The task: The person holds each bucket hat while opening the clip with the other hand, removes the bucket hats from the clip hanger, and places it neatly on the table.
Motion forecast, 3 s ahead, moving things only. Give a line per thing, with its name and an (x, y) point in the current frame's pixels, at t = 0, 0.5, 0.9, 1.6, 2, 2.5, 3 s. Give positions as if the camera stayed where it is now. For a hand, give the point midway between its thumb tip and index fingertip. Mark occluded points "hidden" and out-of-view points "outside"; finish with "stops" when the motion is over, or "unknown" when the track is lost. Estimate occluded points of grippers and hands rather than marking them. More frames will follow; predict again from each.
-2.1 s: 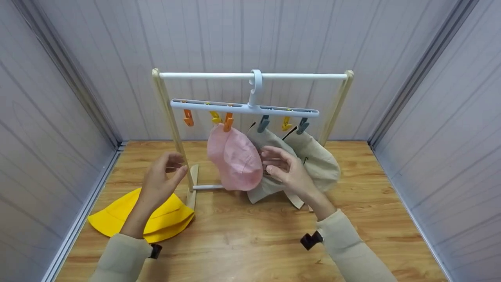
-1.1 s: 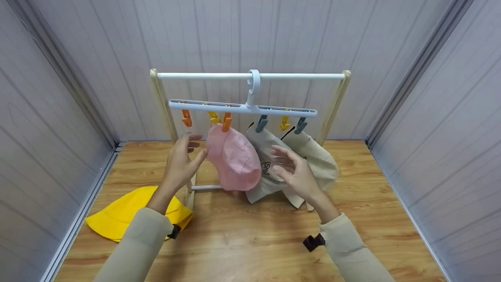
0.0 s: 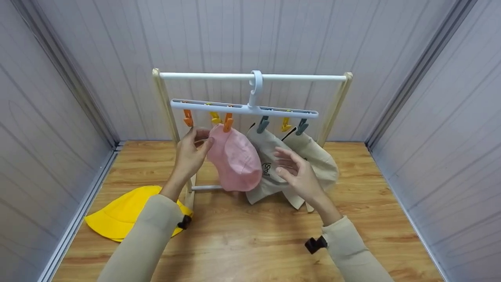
right hand: (273, 158) (273, 156) (267, 148) (248, 130) (240, 124) (231, 119) (227, 116)

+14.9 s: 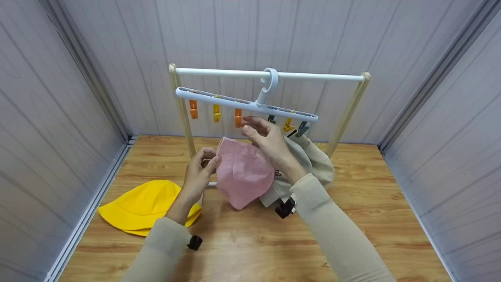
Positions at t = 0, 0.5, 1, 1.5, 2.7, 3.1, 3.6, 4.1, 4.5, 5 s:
pink bucket hat: (243, 172) (242, 171) (241, 172) (242, 172) (242, 172) (242, 173) (241, 175) (238, 179) (235, 184) (231, 190)
left hand: (216, 155) (215, 154) (214, 156) (213, 156) (212, 157) (212, 158) (209, 160) (203, 165) (198, 171) (192, 182)
right hand: (241, 122) (250, 128) (266, 140) (278, 157) (269, 184) (267, 185) stops

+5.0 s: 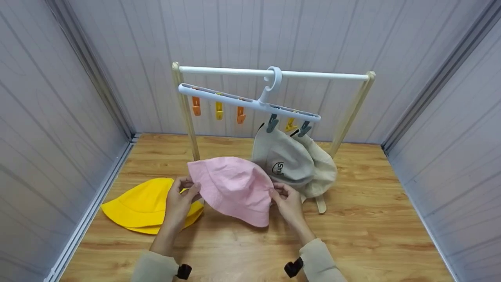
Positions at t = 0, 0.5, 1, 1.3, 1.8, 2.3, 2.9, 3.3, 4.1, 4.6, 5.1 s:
pink bucket hat: (233, 189) (230, 195) (226, 196) (225, 197) (223, 196) (223, 196) (223, 200) stops
left hand: (195, 180) (190, 193) (186, 200) (185, 202) (185, 204) (185, 207) (186, 211) (186, 212) (187, 215) (186, 215) (182, 213)
right hand: (267, 186) (262, 186) (256, 184) (254, 183) (252, 179) (249, 176) (246, 178) (245, 180) (245, 185) stops

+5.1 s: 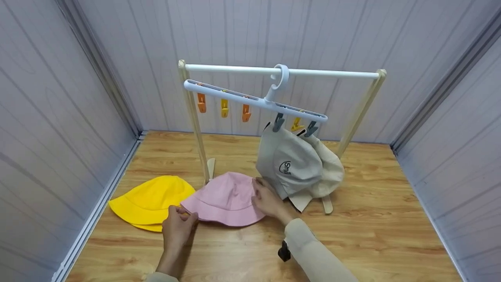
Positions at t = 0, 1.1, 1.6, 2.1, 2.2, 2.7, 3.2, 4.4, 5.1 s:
pink bucket hat: (226, 200) (236, 201) stops
left hand: (187, 211) (198, 184) (213, 172) (230, 157) (233, 152) (250, 143) (256, 139) (260, 135) (260, 135)
right hand: (251, 186) (276, 163) (290, 150) (296, 144) (297, 143) (299, 141) (300, 141) (298, 143) (292, 134)

